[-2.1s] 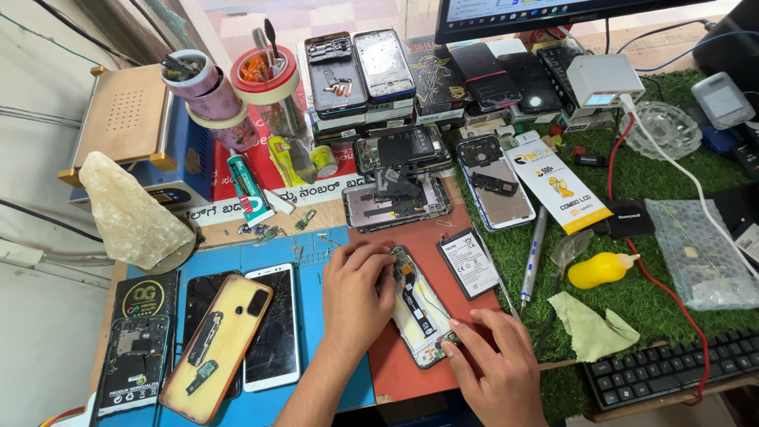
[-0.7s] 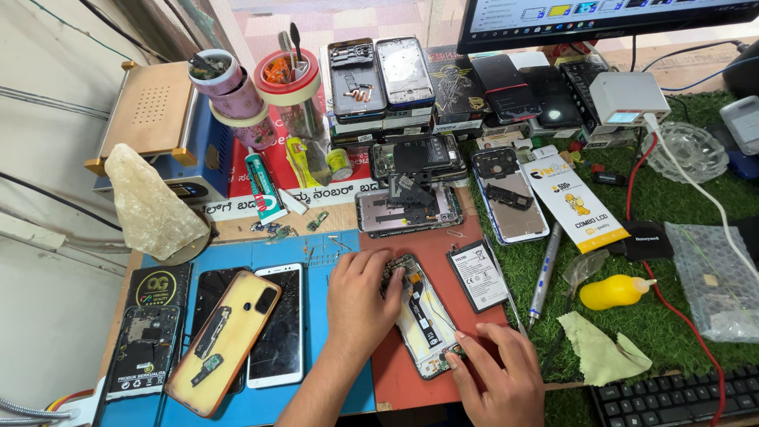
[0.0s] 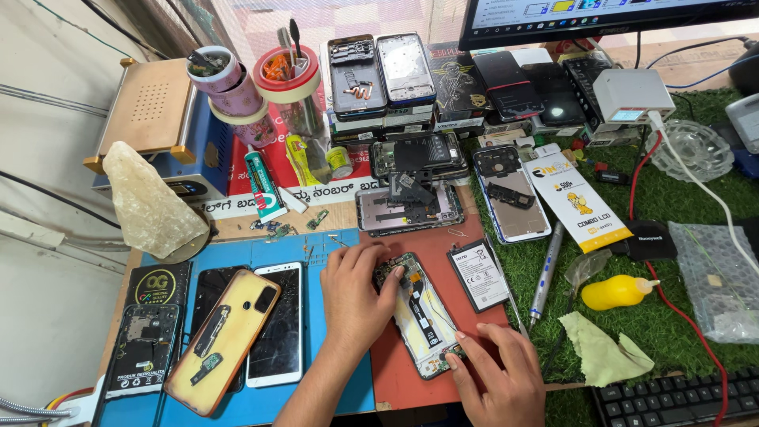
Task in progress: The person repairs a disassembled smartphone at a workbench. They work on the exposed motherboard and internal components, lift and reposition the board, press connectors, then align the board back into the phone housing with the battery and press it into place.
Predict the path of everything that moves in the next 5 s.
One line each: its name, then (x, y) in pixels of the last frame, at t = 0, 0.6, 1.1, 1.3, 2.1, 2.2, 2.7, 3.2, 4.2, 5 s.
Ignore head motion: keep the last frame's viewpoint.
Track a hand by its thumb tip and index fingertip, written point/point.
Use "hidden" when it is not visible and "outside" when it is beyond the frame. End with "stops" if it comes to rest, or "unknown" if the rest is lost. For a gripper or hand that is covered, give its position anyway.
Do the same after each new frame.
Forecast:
left hand: (399, 273)/(386, 253) (408, 282)/(406, 261) (429, 337)/(427, 323) (433, 345)/(438, 324) (421, 322)/(436, 305) (421, 320)/(436, 305) (438, 331)/(444, 316) (433, 324)/(440, 309) (412, 294)/(420, 275) (426, 291)/(417, 284)
right hand: (453, 361)/(463, 338) (452, 359)/(463, 335) (454, 360)/(465, 337) (456, 361)/(465, 337) (453, 359)/(465, 336) (453, 360)/(465, 337) (455, 361)/(469, 343) (456, 362)/(468, 340) (451, 319)/(458, 319) (436, 305)/(445, 296)

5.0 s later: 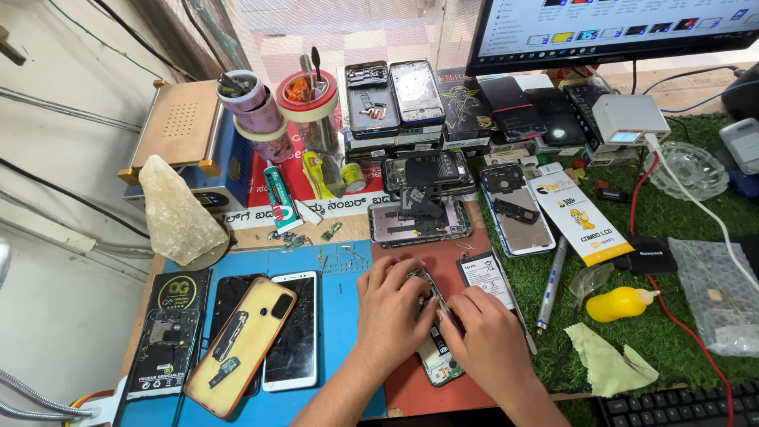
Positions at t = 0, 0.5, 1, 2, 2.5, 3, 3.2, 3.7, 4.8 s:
left hand: (434, 303)/(425, 296) (434, 302)/(423, 280) (420, 304)/(421, 282) (408, 290)/(400, 268) (407, 285)/(401, 271) (406, 285)/(400, 269) (404, 285)/(401, 269) (405, 286)/(403, 276) (423, 319)/(429, 298)
right hand: (444, 317)/(452, 309) (443, 313)/(451, 308) (439, 304)/(447, 300) (440, 301)/(448, 299) (442, 300)/(446, 293) (441, 301)/(444, 292) (441, 301)/(445, 292) (441, 301)/(444, 292) (468, 305)/(460, 290)

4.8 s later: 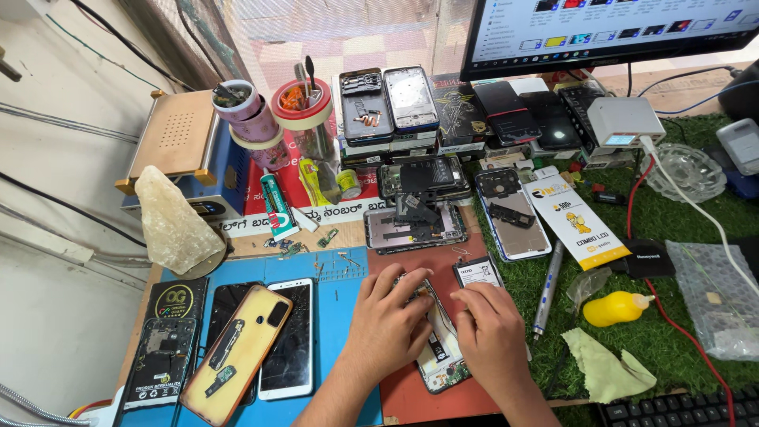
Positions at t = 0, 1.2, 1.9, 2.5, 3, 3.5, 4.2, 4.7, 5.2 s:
left hand: (421, 325)/(427, 304) (416, 325)/(423, 306) (432, 330)/(425, 313) (433, 330)/(432, 317) (433, 343)/(440, 326) (428, 338)/(438, 314) (423, 333)/(434, 312) (428, 336)/(433, 318) (431, 334)/(435, 320)
right hand: (467, 310)/(458, 295) (447, 333)/(454, 317) (457, 337)/(462, 329) (459, 335)/(464, 332) (460, 335)/(463, 322) (459, 337)/(452, 314) (454, 340)/(450, 316) (459, 335)/(452, 314) (462, 326)/(462, 314)

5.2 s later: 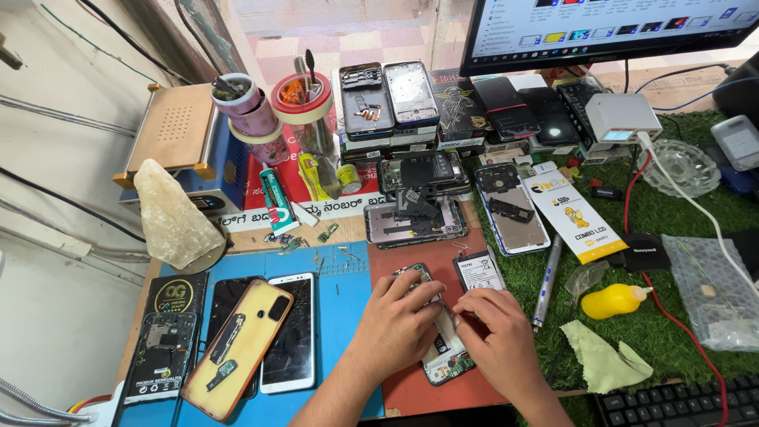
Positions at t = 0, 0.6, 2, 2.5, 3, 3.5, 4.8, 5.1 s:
left hand: (430, 328)/(434, 315) (431, 329)/(440, 315) (433, 342)/(440, 324) (434, 343)/(438, 327) (435, 347)/(440, 331) (435, 349)/(439, 333) (434, 349)/(438, 332) (435, 346)/(446, 326)

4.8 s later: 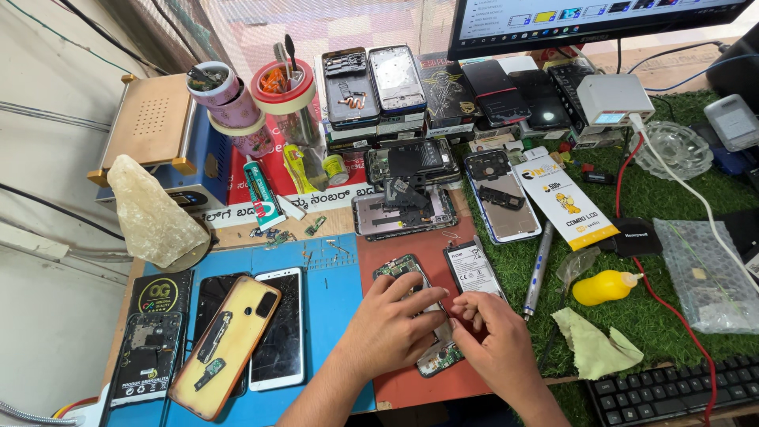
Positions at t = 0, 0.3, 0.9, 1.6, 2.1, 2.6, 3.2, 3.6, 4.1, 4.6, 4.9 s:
left hand: (427, 339)/(430, 322) (428, 336)/(439, 316) (426, 330)/(436, 315) (415, 321)/(427, 301) (414, 322)/(427, 299) (415, 327)/(429, 300) (416, 326)/(429, 300) (415, 317)/(427, 296) (410, 313)/(423, 293) (416, 318)/(427, 300) (416, 320)/(427, 300)

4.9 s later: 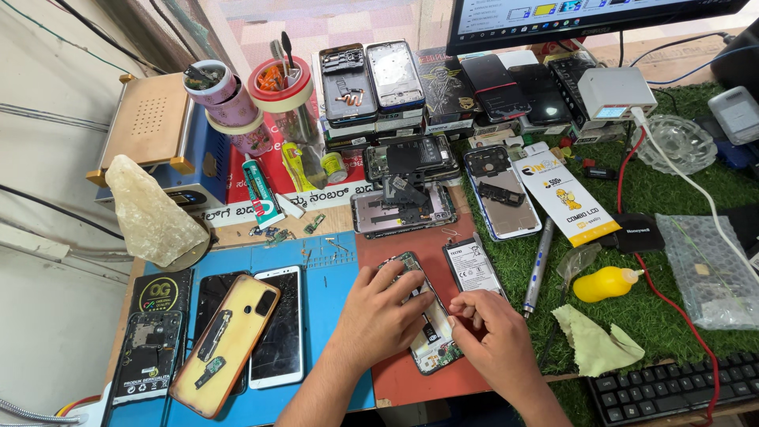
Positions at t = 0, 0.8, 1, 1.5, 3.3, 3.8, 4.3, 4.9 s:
left hand: (416, 318)/(428, 298) (416, 320)/(428, 297) (417, 318)/(427, 297) (417, 321)/(429, 298) (417, 323)/(429, 299) (417, 322)/(429, 298) (419, 325)/(433, 303) (427, 336)/(435, 310)

